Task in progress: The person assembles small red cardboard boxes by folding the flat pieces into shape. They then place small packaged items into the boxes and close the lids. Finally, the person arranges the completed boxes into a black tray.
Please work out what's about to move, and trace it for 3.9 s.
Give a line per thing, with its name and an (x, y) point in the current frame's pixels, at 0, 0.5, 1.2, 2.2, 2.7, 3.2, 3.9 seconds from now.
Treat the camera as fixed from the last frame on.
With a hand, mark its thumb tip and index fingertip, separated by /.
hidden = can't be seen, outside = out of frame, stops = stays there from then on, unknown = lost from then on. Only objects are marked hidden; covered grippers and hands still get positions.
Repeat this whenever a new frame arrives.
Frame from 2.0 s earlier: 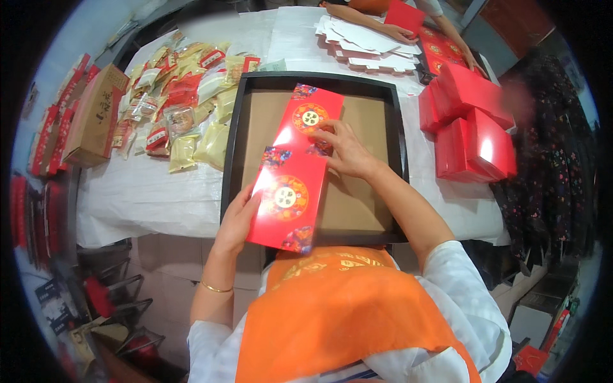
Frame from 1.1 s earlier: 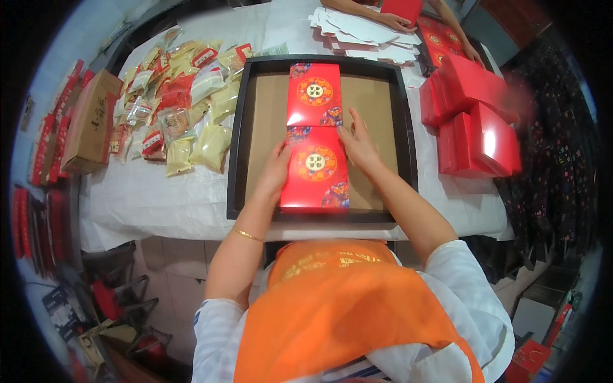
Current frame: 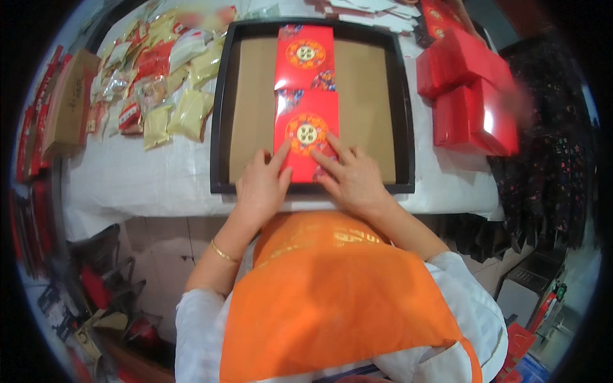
red box with floral corners: (306, 134) (342, 132) stops
red box with orange ring emblem: (496, 117) (495, 117) (477, 118) (403, 127) (377, 142) (384, 124) (365, 149)
left hand: (288, 172)/(284, 142) (338, 147)/(342, 115) (462, 110)/(455, 98) (332, 87)/(334, 82) (357, 114)/(353, 101) (346, 120)/(342, 121) (363, 123)/(358, 106)
right hand: (321, 180)/(316, 152) (515, 124)/(527, 123) (501, 156)/(492, 144) (383, 155)/(385, 135) (355, 167)/(356, 140) (400, 160)/(385, 141) (383, 132)/(386, 111)

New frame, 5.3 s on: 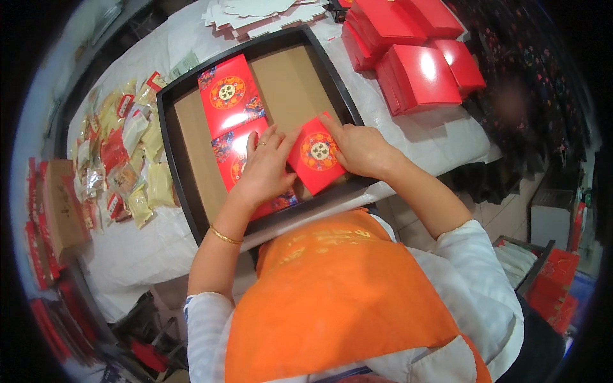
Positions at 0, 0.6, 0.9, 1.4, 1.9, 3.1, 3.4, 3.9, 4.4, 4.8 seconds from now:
red box with orange ring emblem: (319, 153) (305, 151) (319, 144) (325, 174) stops
red box with small round emblem: (421, 77) (421, 77) (421, 77) (421, 77) (415, 74) (282, 114) (291, 96) (293, 97) (313, 112) (308, 116)
left hand: (292, 174)/(297, 127) (312, 189)/(300, 142) (303, 186)/(288, 154) (278, 181)/(262, 152) (404, 85)/(379, 60) (248, 145)/(276, 130) (233, 154)/(248, 140) (266, 83)/(264, 73) (307, 106)/(304, 85) (362, 91)/(350, 71)
right hand: (340, 148)/(334, 117) (312, 137)/(298, 112) (295, 138)/(282, 117) (321, 139)/(316, 106) (446, 96)/(446, 97) (307, 86)/(301, 87) (311, 72)/(311, 75) (327, 143)/(327, 143) (338, 126)/(335, 112) (437, 105)/(445, 98)

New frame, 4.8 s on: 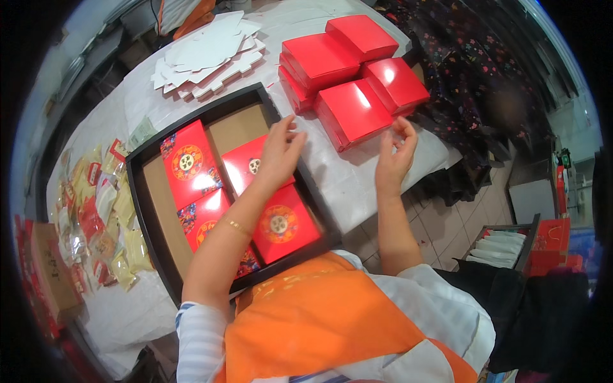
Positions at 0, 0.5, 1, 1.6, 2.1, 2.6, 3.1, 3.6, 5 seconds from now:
red box with small round emblem: (354, 110) (341, 122) (246, 143) (233, 105) (238, 115) (239, 120) (240, 121) (239, 118) (236, 116)
left hand: (306, 135)/(293, 116) (319, 130)/(314, 118) (260, 168)/(281, 165) (168, 218)/(183, 207) (223, 145)/(222, 136) (227, 145)/(218, 130) (187, 181)/(171, 163) (238, 166)/(224, 155) (246, 165)/(234, 148)
right hand: (383, 132)/(390, 122) (396, 133)/(385, 126) (257, 115)/(253, 107) (235, 82)/(240, 80) (241, 142)/(240, 156) (250, 133)/(242, 108) (261, 133)/(259, 107) (262, 129)/(263, 106) (279, 137)/(281, 115)

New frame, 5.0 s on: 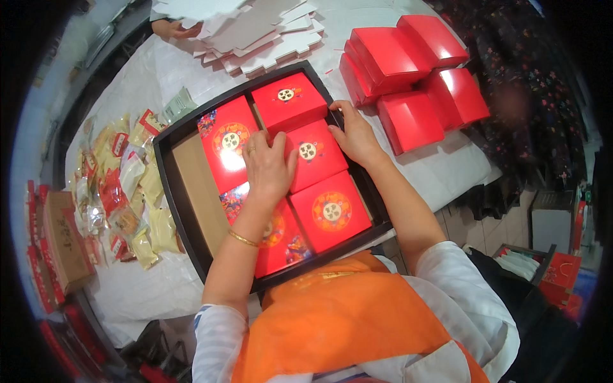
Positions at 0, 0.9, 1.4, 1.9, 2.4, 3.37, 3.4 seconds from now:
red box with small round emblem: (309, 153) (322, 177) (322, 174) (324, 173) (325, 167) stops
red box with small round emblem: (287, 99) (302, 116) (298, 117) (295, 118) (297, 120) (305, 114) (305, 114)
left hand: (294, 153)/(283, 134) (305, 171)/(290, 158) (303, 169)/(289, 160) (305, 172)/(292, 164) (311, 148)/(287, 121) (240, 180)/(230, 163) (243, 181)/(231, 163)
right hand: (331, 127)/(336, 105) (326, 133)/(325, 114) (321, 129)/(326, 115) (324, 127)/(327, 118) (334, 129)/(337, 102) (343, 123)/(350, 101) (343, 126)/(350, 103)

